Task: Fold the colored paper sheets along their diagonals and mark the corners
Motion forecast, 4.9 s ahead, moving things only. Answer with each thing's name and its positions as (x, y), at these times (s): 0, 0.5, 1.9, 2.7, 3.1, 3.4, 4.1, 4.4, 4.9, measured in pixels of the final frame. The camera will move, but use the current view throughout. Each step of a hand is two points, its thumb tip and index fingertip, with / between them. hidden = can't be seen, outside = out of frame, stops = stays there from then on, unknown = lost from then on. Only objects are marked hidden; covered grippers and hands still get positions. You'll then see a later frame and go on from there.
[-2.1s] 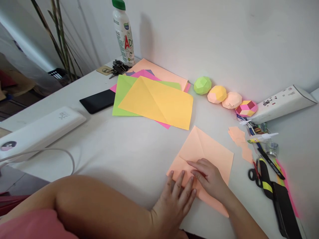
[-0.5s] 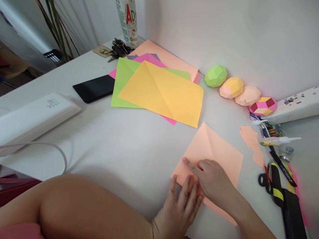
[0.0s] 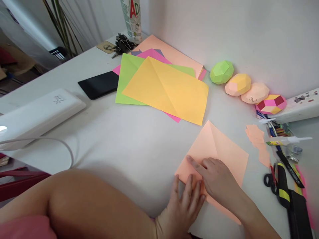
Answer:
left hand: (197, 234)/(206, 194) (198, 228)/(206, 195) (199, 223)/(208, 195) (195, 217)/(198, 186) (197, 209)/(190, 177) (180, 180)/(181, 178) (175, 170)/(184, 162) (174, 169)/(189, 159) (170, 187)/(180, 184)

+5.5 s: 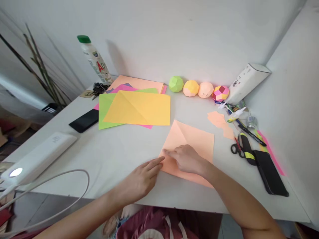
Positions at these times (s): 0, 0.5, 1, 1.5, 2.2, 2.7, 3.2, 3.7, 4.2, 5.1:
left hand: (154, 173)/(165, 168) (160, 175)/(158, 182) (172, 164)/(168, 172) (180, 170)/(176, 166) (186, 174)/(204, 180) (193, 186)/(206, 186) (194, 187)/(206, 186) (201, 185)/(201, 186) (201, 191)/(213, 180) (201, 186)/(214, 174)
right hand: (177, 158)/(165, 150) (215, 177)/(218, 166) (214, 183)/(210, 177) (212, 185)/(208, 175) (211, 183)/(208, 173) (213, 191)/(208, 183) (213, 195)/(210, 200) (212, 195)/(212, 200) (212, 195)/(212, 200) (211, 193)/(212, 199)

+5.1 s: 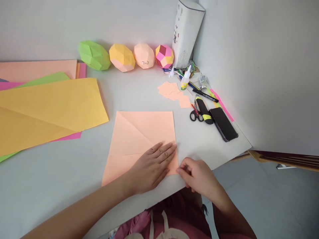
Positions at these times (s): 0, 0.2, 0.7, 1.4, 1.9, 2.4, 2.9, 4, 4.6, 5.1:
right hand: (180, 168)/(182, 174) (181, 168)/(177, 168) (175, 186)/(172, 165) (175, 188)/(171, 168) (175, 186)/(171, 168) (175, 186)/(170, 168) (174, 186)/(169, 164) (175, 185)/(170, 166) (177, 168)/(171, 162) (182, 171)/(171, 156)

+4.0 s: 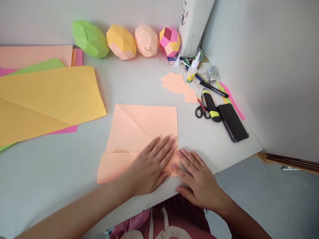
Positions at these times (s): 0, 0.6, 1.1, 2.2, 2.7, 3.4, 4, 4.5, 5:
right hand: (176, 187)/(172, 166) (180, 169)/(173, 163) (185, 173)/(174, 156) (185, 173)/(172, 163) (184, 175)/(172, 164) (182, 176)/(172, 166) (182, 176)/(172, 166) (184, 171)/(173, 164) (180, 164)/(174, 167)

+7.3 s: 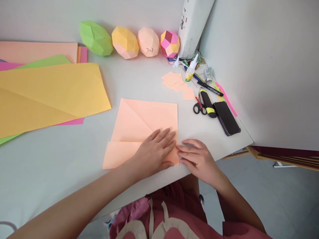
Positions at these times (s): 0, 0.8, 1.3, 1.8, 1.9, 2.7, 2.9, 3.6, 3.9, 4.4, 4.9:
left hand: (174, 162)/(175, 142) (175, 163)/(175, 142) (175, 162)/(177, 142) (174, 161)/(177, 140) (173, 160)/(174, 140) (141, 158)/(134, 140) (142, 158)/(134, 140) (143, 157)/(128, 141) (145, 156)/(124, 142) (143, 155)/(123, 143) (145, 155)/(121, 146)
right hand: (180, 158)/(175, 155) (181, 162)/(178, 146) (180, 159)/(176, 142) (177, 155)/(178, 141) (177, 154)/(178, 141) (163, 156)/(149, 144) (160, 157)/(147, 144) stops

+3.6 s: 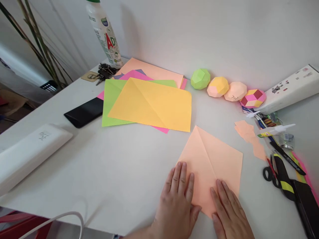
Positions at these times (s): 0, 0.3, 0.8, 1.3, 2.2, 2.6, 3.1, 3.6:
left hand: (202, 202)/(193, 174) (202, 201)/(189, 173) (201, 199)/(186, 172) (202, 200)/(183, 173) (192, 197)/(187, 171) (165, 184)/(181, 170) (170, 182)/(179, 171) (170, 184)/(178, 172)

